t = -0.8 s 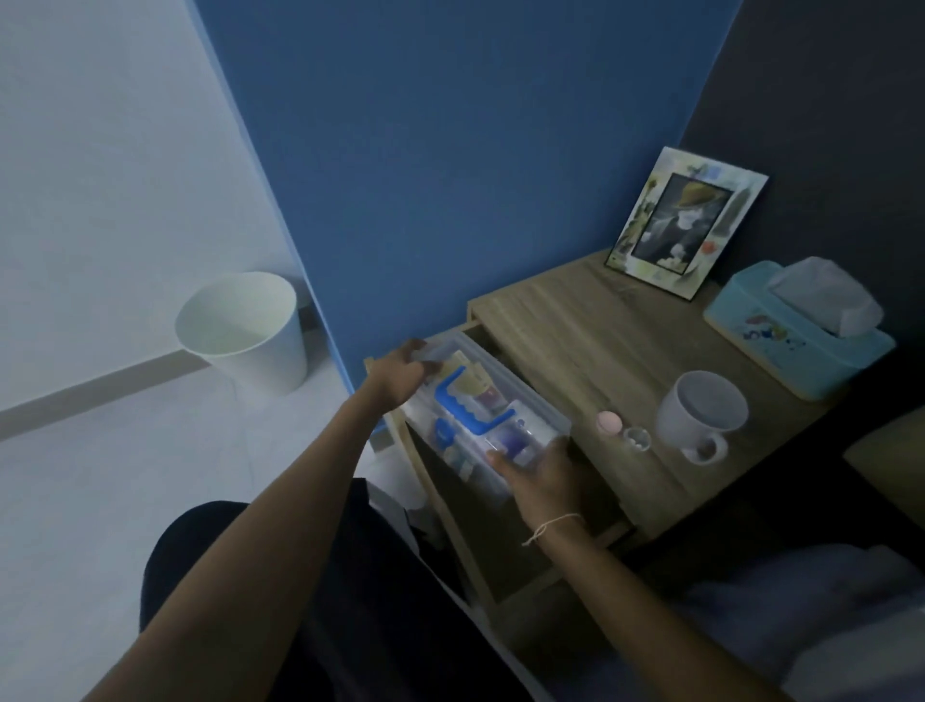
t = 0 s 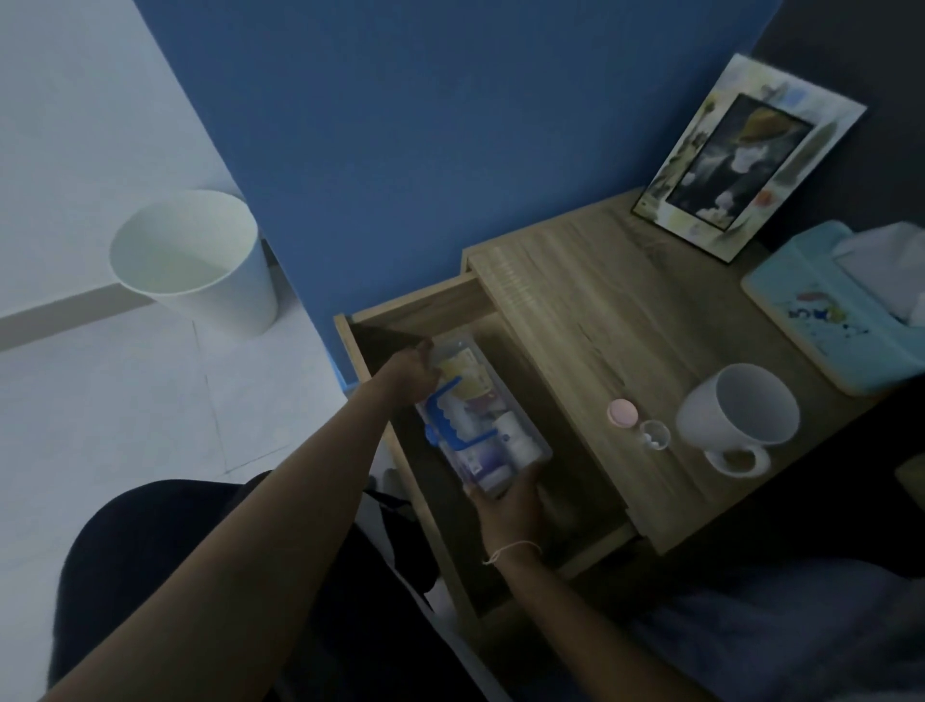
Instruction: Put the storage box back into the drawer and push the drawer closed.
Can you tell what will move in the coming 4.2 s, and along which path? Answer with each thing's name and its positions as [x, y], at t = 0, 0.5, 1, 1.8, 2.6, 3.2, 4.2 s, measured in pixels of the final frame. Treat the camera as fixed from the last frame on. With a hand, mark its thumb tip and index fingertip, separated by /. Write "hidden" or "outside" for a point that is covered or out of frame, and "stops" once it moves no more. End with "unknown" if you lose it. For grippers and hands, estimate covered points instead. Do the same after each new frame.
wooden nightstand drawer: [470, 470] [470, 470] [470, 470] [477, 472] [522, 436] [533, 418] [526, 406]
left hand: [442, 369]/[437, 341] [451, 404]/[444, 359] [451, 408]/[445, 360] [385, 352]/[343, 332] [461, 322]/[449, 291] [493, 296]/[481, 279] [508, 301]/[484, 271]
right hand: [467, 481]/[534, 450] [493, 460]/[521, 421] [486, 433]/[521, 390] [536, 313]/[539, 280] stops

